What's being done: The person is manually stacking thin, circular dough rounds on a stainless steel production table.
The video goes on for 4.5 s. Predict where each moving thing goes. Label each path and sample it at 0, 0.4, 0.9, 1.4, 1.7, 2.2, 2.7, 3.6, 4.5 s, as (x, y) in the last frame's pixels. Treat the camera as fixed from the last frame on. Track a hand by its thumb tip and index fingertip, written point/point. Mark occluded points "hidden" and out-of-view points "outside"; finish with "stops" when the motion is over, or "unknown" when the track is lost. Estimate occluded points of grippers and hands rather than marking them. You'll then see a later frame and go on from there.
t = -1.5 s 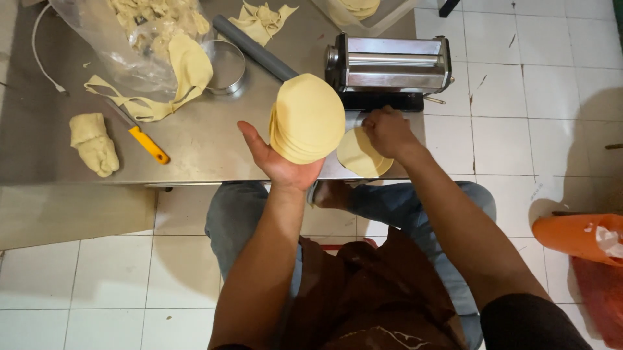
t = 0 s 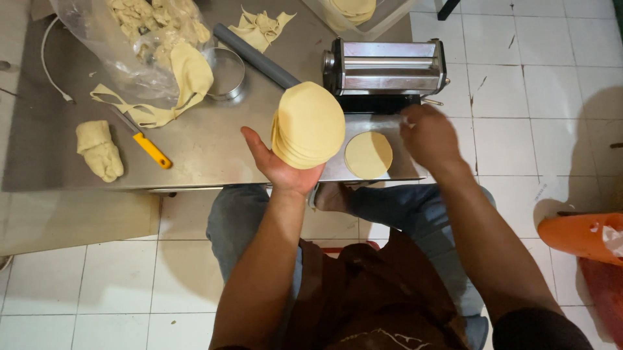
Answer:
stack of dough rounds: (308, 125) (344, 144) (351, 156) (349, 154) (333, 141) (302, 126) (307, 128) (340, 151) (344, 154)
thin dough round: hidden hidden (362, 154) (363, 149) (376, 156) (382, 157) (370, 155) (371, 163) (371, 163)
left hand: (245, 133)/(293, 93) (283, 130)/(349, 102) (296, 136)/(365, 113) (293, 133)/(358, 111) (276, 133)/(332, 107) (243, 133)/(286, 95) (247, 130)/(294, 94) (286, 131)/(353, 112) (292, 126)/(361, 114)
right hand: (398, 126)/(403, 116) (380, 133)/(378, 98) (377, 137)/(378, 111) (376, 140)/(372, 133) (400, 143)/(395, 137) (400, 150)/(382, 136) (391, 143)/(381, 129) (354, 123)/(352, 119) (357, 129)/(360, 131)

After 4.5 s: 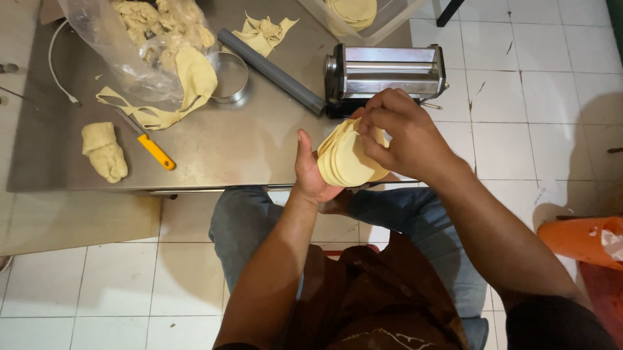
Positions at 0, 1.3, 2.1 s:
stack of dough rounds: (347, 156) (312, 130) (317, 131)
thin dough round: (360, 152) (395, 163) (370, 159)
left hand: (296, 127)/(363, 116) (253, 130)/(300, 95) (256, 130)/(304, 95)
right hand: (360, 130)/(364, 132) (408, 158)/(388, 148) (389, 149)/(375, 134)

